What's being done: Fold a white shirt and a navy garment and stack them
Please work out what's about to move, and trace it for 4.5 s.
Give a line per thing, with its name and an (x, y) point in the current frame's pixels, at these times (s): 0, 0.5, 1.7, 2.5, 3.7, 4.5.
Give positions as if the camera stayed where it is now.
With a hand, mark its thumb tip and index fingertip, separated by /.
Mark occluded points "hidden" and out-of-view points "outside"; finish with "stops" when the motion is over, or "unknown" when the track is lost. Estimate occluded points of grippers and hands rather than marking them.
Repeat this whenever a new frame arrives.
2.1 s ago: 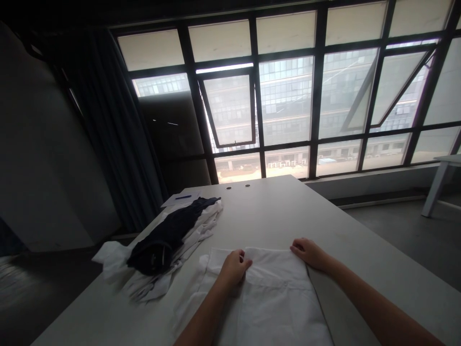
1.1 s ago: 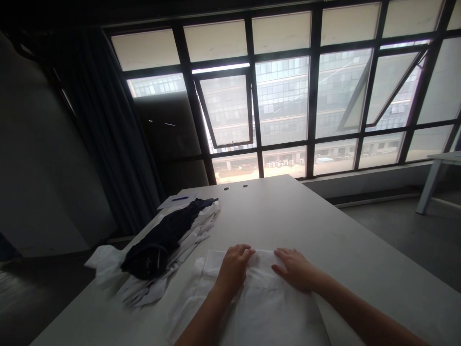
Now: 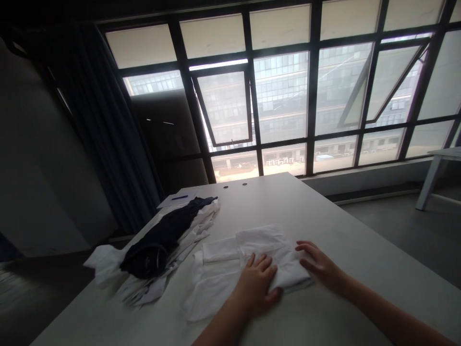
white collared shirt: (245, 271) (245, 272) (245, 272) (244, 271) (242, 284) (244, 276)
left hand: (282, 295)/(282, 269) (265, 280)/(273, 268) (249, 261)/(246, 255) (261, 267)/(270, 256) (286, 304)/(274, 262) (273, 283)/(261, 252)
right hand: (300, 261)/(296, 252) (312, 279)/(295, 261) (303, 282)/(300, 282) (297, 282)/(289, 278) (286, 299)/(276, 264) (304, 319)/(284, 274)

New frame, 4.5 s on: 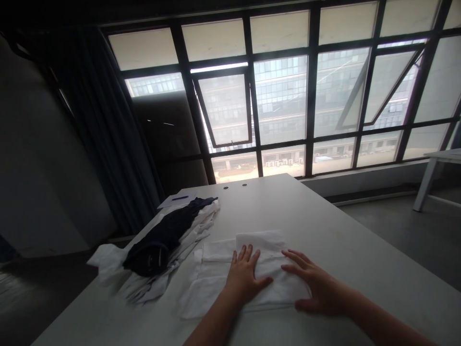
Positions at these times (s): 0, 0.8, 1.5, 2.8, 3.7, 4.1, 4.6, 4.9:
white collared shirt: (244, 273) (244, 271) (245, 273) (246, 272) (249, 284) (251, 286) (253, 289) (255, 289)
left hand: (273, 280)/(260, 251) (269, 282)/(270, 260) (273, 292)/(270, 258) (270, 298)/(266, 258) (262, 282)/(263, 270) (269, 283)/(265, 255) (273, 292)/(269, 256) (274, 299)/(269, 259)
right hand: (302, 313)/(283, 271) (306, 277)/(293, 269) (311, 274)/(302, 268) (315, 275)/(300, 262) (295, 244)/(294, 243) (287, 240)/(285, 241) (293, 246)/(297, 249) (297, 252)/(299, 252)

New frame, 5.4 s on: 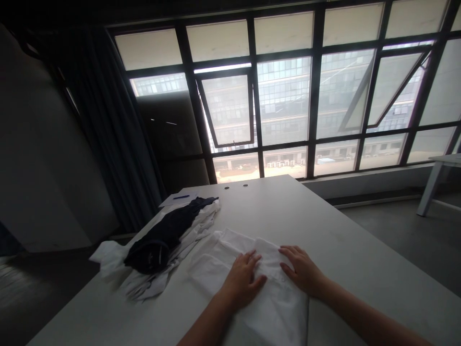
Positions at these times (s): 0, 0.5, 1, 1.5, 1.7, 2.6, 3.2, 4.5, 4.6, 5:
white collared shirt: (254, 287) (253, 286) (253, 285) (253, 286) (255, 287) (242, 259) (244, 259) (265, 281) stops
left hand: (266, 278)/(263, 256) (257, 239)/(255, 235) (261, 236)/(260, 240) (268, 254)/(270, 242) (272, 268)/(270, 250) (258, 243)/(251, 234) (259, 245)/(251, 234) (278, 267)/(276, 247) stops
right hand: (282, 265)/(277, 252) (284, 266)/(278, 251) (291, 249)/(293, 257) (293, 250)/(297, 255) (294, 246)/(296, 250) (299, 279)/(287, 269) (304, 279)/(292, 272) (305, 251)/(309, 259) (305, 253)/(309, 258) (307, 250)/(310, 251)

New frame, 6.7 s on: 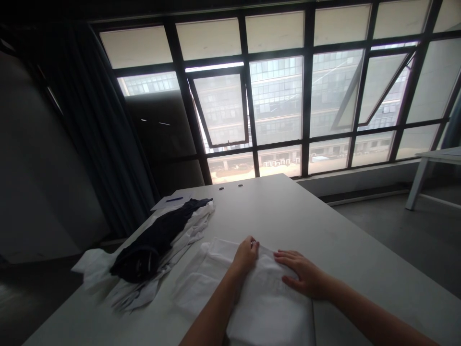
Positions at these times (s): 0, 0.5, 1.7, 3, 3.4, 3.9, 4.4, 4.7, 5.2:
white collared shirt: (251, 294) (251, 294) (249, 282) stops
left hand: (256, 242)/(258, 245) (269, 260)/(274, 254) (275, 288)/(261, 245) (291, 302)/(285, 257) (286, 291)/(288, 268) (289, 300)/(285, 272) (300, 314)/(287, 274) (305, 298)/(288, 266) (262, 255)/(260, 250)
right hand: (284, 280)/(274, 260) (278, 281)/(273, 259) (290, 262)/(284, 242) (289, 298)/(277, 276) (294, 289)/(282, 275) (320, 276)/(313, 273) (321, 278)/(318, 275) (289, 273)/(280, 259) (291, 269)/(284, 249)

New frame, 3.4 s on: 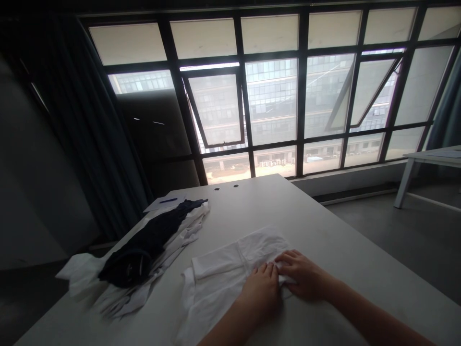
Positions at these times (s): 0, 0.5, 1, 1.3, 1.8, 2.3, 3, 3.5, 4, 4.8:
white collared shirt: (240, 282) (242, 282) (242, 282) (241, 283) (241, 281) (243, 282) (241, 280) (241, 282) (261, 280) (271, 277)
left hand: (280, 291)/(282, 268) (283, 300)/(280, 272) (293, 314)/(281, 274) (298, 298)/(282, 266) (256, 256)/(255, 250) (252, 249)/(253, 247) (281, 275)/(267, 252) (286, 304)/(267, 253) (252, 267)/(249, 246) (232, 291)/(232, 290)
right hand: (288, 289)/(276, 276) (313, 275)/(306, 273) (314, 277)/(311, 274) (283, 273)/(275, 259) (285, 269)/(278, 250) (274, 288)/(263, 264) (281, 267)/(272, 251) (277, 279)/(270, 253) (295, 244)/(294, 232) (285, 255)/(283, 252)

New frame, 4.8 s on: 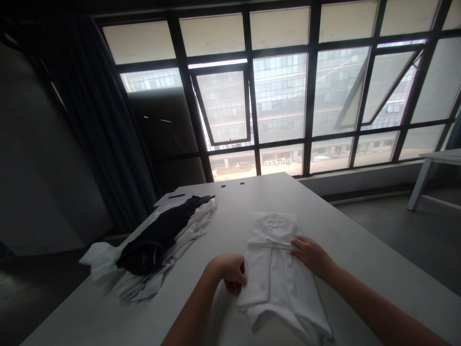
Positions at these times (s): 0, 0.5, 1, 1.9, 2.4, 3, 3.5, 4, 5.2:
white collared shirt: (279, 272) (281, 271) (283, 265) (278, 263) (277, 266) (278, 263) (276, 259) (269, 251) (269, 234)
left hand: (241, 283)/(241, 282) (249, 282)/(256, 257) (260, 260)/(260, 261) (244, 241)/(247, 246) (248, 241)/(248, 240) (244, 237)/(246, 241) (243, 238)/(242, 243) (239, 238)/(238, 244) (254, 253)/(251, 248)
right hand: (293, 251)/(291, 248) (319, 279)/(302, 247) (312, 298)/(289, 264) (307, 245)/(301, 251) (294, 244)/(298, 250) (288, 227)/(287, 227) (284, 227)/(286, 225) (298, 237)/(297, 237) (296, 253)/(288, 245)

